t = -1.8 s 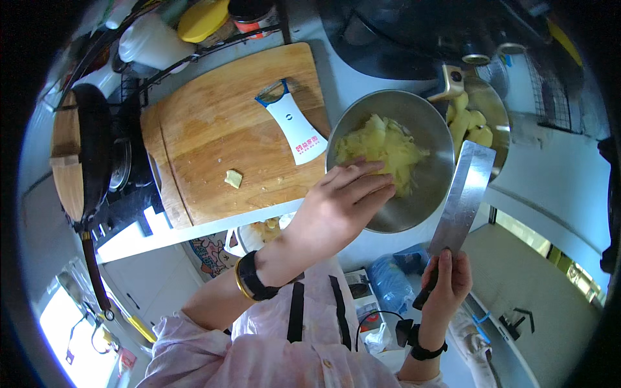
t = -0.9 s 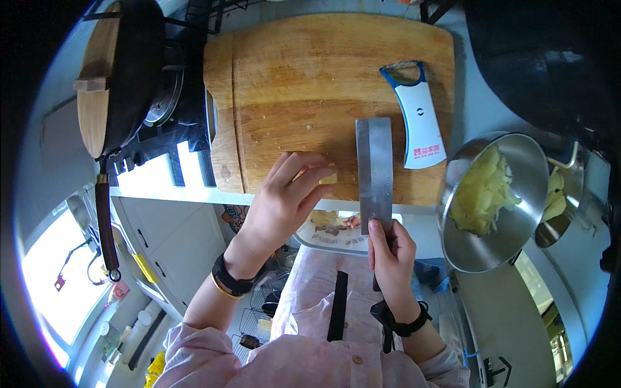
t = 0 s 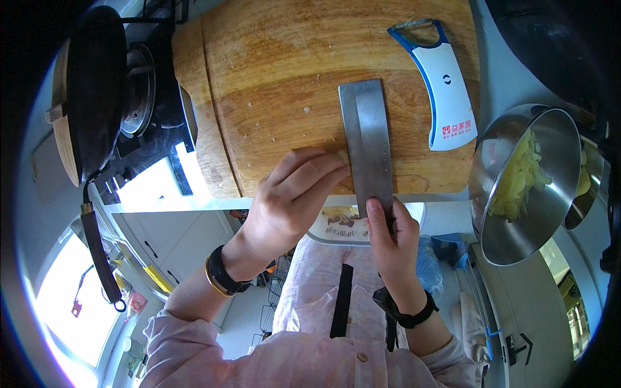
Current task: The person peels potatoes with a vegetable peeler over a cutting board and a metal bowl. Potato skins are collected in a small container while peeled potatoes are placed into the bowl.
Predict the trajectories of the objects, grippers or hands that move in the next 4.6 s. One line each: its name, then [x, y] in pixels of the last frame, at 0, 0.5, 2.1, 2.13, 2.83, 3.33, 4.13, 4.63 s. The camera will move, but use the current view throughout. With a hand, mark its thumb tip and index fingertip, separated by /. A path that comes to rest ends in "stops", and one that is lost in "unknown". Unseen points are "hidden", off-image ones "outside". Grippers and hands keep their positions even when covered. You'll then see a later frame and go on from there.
steel cleaver with dark handle: [367, 151] [365, 156] [360, 165] [361, 168] [359, 172] [356, 172] [350, 171] [362, 177]
small peeled potato chunk: [342, 159] [341, 158] [339, 164] [340, 164] [336, 165] [337, 166] [341, 176] [316, 150]
left hand: [322, 194]/[340, 166] [322, 194]/[340, 166] [316, 190]/[329, 167] [316, 190]/[329, 167] [319, 181]/[321, 165] [316, 188]/[322, 171] [326, 184]/[324, 167] [320, 164]/[318, 143]
right hand: [369, 202]/[368, 214] [365, 207]/[368, 217] [362, 218]/[366, 220] [362, 218]/[366, 220] [363, 218]/[363, 223] [360, 216]/[363, 224] [353, 220]/[360, 221] [367, 222]/[371, 227]

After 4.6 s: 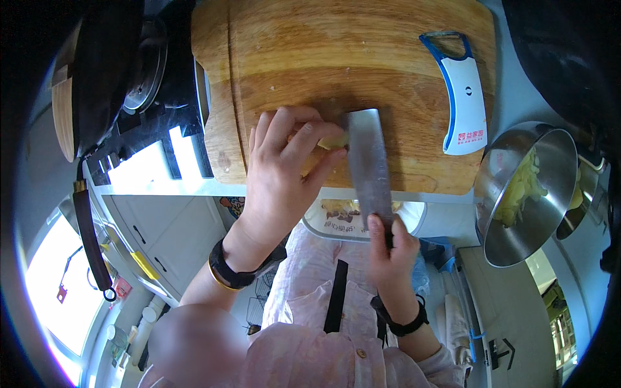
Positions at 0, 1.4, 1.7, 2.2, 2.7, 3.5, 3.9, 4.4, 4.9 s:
steel cleaver with dark handle: [370, 173] [367, 165] [373, 152] [372, 145] [371, 152] [363, 162] [359, 168] [384, 172] [371, 167]
small peeled potato chunk: [333, 142] [339, 158] stops
left hand: [332, 157]/[335, 135] [328, 175]/[332, 163] [329, 173]/[329, 159] [334, 176]/[333, 164] [334, 174]/[333, 164] [332, 173]/[331, 164] [329, 171]/[331, 162] [333, 169]/[330, 161] [325, 173]/[330, 164]
right hand: [372, 218]/[374, 222] [366, 213]/[368, 217] [368, 202]/[374, 215] [366, 199]/[370, 209] [364, 202]/[369, 211] [360, 208]/[361, 220] [357, 212]/[359, 221] [373, 222]/[375, 228] [367, 216]/[371, 224]

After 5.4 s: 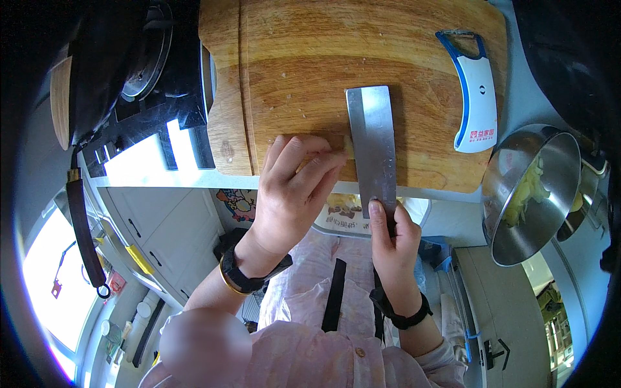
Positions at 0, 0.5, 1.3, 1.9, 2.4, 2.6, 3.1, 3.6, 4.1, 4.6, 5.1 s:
steel cleaver with dark handle: [373, 154] [368, 153] [362, 162] [366, 184] [423, 217] [409, 186] [385, 188] [559, 269] [548, 225] [545, 166] [551, 178]
small peeled potato chunk: [347, 148] [346, 151] [344, 151] [343, 150] [358, 136] [358, 136] [370, 145] hidden hidden hidden hidden
long peeled potato piece: hidden hidden hidden hidden hidden hidden hidden hidden [577, 181] [577, 181] [565, 162]
left hand: [332, 166]/[339, 156] [332, 165]/[337, 158] [335, 156]/[336, 149] [361, 234]/[378, 181] [341, 174]/[351, 124] [343, 162]/[354, 113] [366, 167]/[389, 131] [507, 225]/[526, 216] [517, 237]/[525, 228] [454, 203]/[471, 186] [443, 207]/[464, 190]
right hand: [369, 207]/[373, 215] [365, 209]/[369, 213] [368, 218]/[376, 207] [402, 243]/[399, 214] [412, 258]/[413, 255] [396, 234]/[396, 248] [382, 233]/[388, 249] [509, 293]/[502, 302] [489, 286]/[517, 267] [501, 226]/[533, 196] [556, 163]/[560, 151]

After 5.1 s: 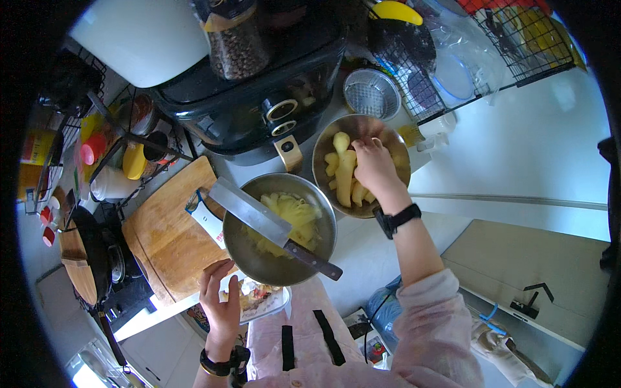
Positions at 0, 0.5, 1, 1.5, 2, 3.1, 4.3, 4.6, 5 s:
white and blue vegetable peeler: [207, 217] [207, 217] [207, 217] [207, 217] [207, 217] [208, 227] [201, 275] stops
long peeled potato piece: [361, 148] [367, 148] [375, 137] [372, 143] [324, 229] [181, 270] [171, 273] [185, 265] [187, 261]
left hand: [231, 278]/[230, 265] [228, 282]/[227, 270] [220, 289]/[218, 278] [218, 295]/[216, 283] [220, 302]/[211, 285] [182, 274]/[191, 267] [185, 278]/[173, 267] [198, 271]/[186, 259] [200, 270]/[187, 258]
right hand: [360, 157]/[356, 145] [376, 157]/[370, 144] [377, 152]/[379, 138] [377, 152]/[378, 137] [330, 246]/[347, 220] [220, 238]/[217, 205] [217, 268]/[205, 283] [215, 272]/[208, 285] [211, 273]/[204, 284]

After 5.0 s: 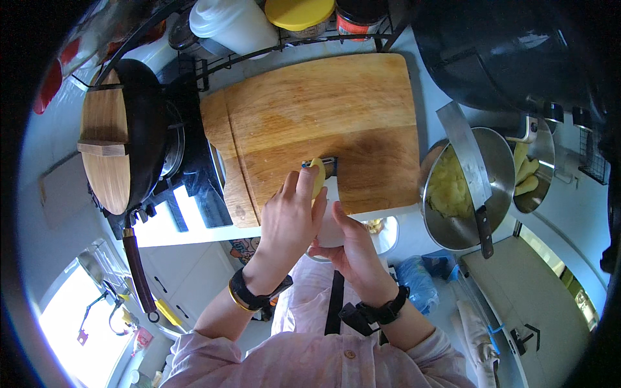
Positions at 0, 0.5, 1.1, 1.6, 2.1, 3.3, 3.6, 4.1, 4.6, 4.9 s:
white and blue vegetable peeler: [330, 201] [330, 199] [321, 213] [332, 215] [348, 228] [362, 230] [347, 247] [362, 224] [361, 223] [366, 219]
long peeled potato piece: [316, 177] [318, 177] [298, 132] [313, 204] [327, 205] [341, 205] [310, 170] [344, 188] [344, 190] [354, 181]
left hand: [323, 192]/[312, 172] [326, 189]/[315, 171] [304, 144]/[291, 130] [321, 218]/[308, 197] [335, 222]/[320, 200] [343, 226]/[332, 208] [315, 185]/[305, 172] [342, 194]/[334, 183] [345, 209]/[336, 194] [352, 193]/[345, 182]
right hand: [341, 201]/[315, 211] [340, 201]/[312, 210] [333, 214]/[308, 227] [352, 215]/[327, 215] [366, 220]/[338, 235] [379, 224]/[351, 230] [365, 233]/[339, 248] [375, 225]/[349, 234] [376, 220]/[350, 217] [380, 215]/[356, 220]

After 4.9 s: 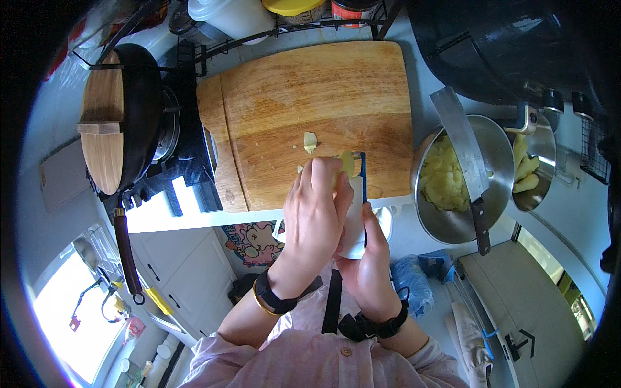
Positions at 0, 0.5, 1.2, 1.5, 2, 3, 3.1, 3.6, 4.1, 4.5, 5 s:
white and blue vegetable peeler: [355, 205] [365, 202] [359, 199] [344, 214] [356, 205] [332, 214] [342, 211] [362, 188] [338, 185] [361, 165] [354, 172]
long peeled potato piece: [344, 166] [359, 164] [347, 162] [338, 141] [334, 169] [278, 119] [272, 131] [300, 183] [302, 195] [285, 185] [269, 166]
left hand: [342, 179]/[335, 166] [359, 172]/[348, 162] [350, 169]/[335, 161] [333, 139]/[320, 139] [326, 167]/[312, 163] [275, 124]/[264, 127] [258, 129]/[255, 131] [282, 170]/[293, 188] [280, 179]/[295, 187] [262, 175]/[280, 181] [264, 168]/[264, 166]
right hand: [372, 203]/[347, 208] [380, 203]/[353, 188] [372, 202]/[348, 200] [361, 210]/[342, 220] [377, 204]/[350, 220] [349, 213]/[332, 233] [358, 212]/[342, 228] [361, 199]/[359, 180] [300, 205]/[319, 191] [321, 175]/[335, 173] [320, 185]/[331, 182]

